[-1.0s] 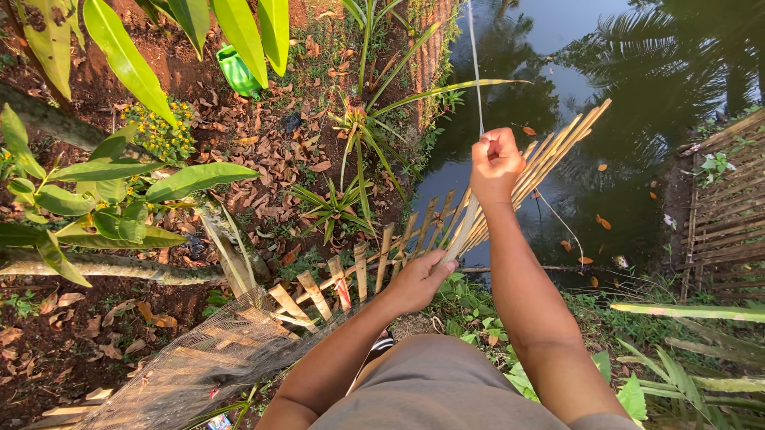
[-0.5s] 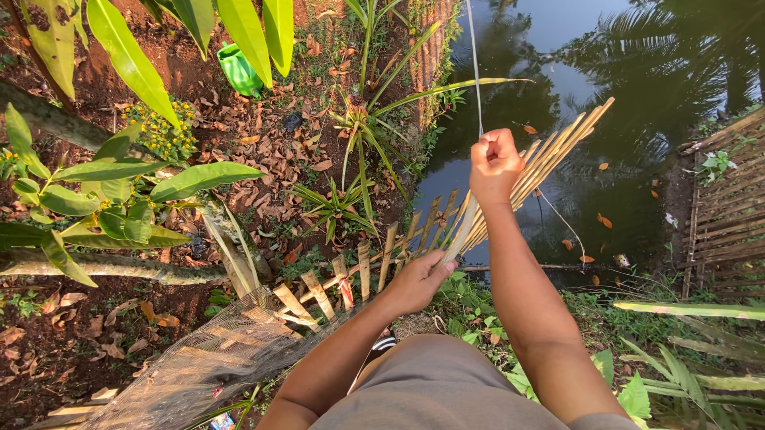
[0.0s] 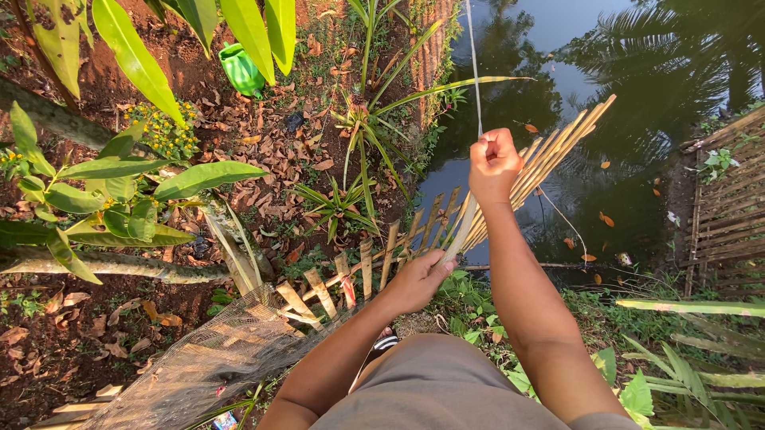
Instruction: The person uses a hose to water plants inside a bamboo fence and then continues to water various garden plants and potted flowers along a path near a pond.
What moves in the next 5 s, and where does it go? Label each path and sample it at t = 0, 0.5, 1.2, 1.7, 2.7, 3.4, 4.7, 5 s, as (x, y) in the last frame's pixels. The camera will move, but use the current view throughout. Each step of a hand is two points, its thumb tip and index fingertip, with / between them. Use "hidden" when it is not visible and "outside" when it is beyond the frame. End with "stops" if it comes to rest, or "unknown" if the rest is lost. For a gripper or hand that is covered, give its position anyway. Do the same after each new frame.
translucent white garden hose: (465, 226) (464, 231) (466, 236) (476, 234) (472, 229) (465, 235) (483, 243) (494, 249)
left hand: (452, 265)/(451, 270) (451, 270)/(450, 276) (453, 275)/(451, 281) (462, 275)/(458, 283) (458, 269)/(458, 271) (453, 274)/(455, 276) (477, 287)/(472, 290) (495, 294)/(488, 302)
right hand: (482, 140)/(484, 143) (479, 147)/(482, 149) (483, 150)/(485, 151) (493, 149)/(495, 151) (489, 146)/(491, 149) (482, 148)/(483, 153) (480, 159)/(483, 161) (476, 175)/(479, 178)

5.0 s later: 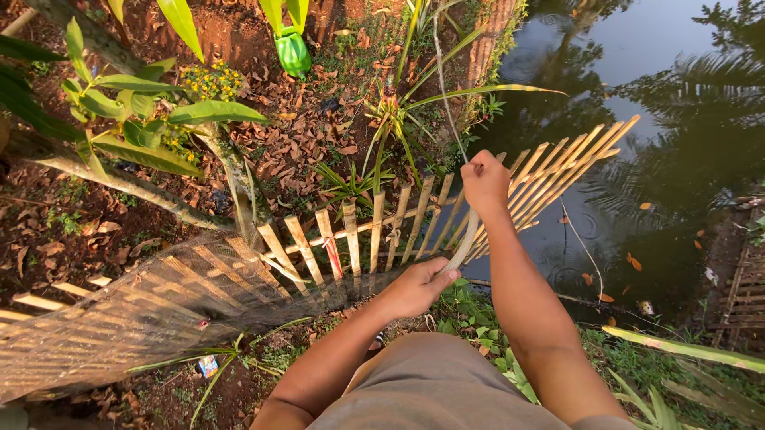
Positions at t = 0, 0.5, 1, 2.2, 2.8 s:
translucent white garden hose: (469, 235) (477, 240) (457, 254) (217, 310) (99, 323)
left hand: (455, 273)/(450, 283) (469, 279)/(465, 286) (469, 299)/(469, 293) (244, 359)/(244, 334) (132, 401)/(137, 370)
right hand: (468, 165)/(471, 167) (476, 165)/(479, 169) (410, 195)/(418, 197) (117, 224)/(105, 224) outside

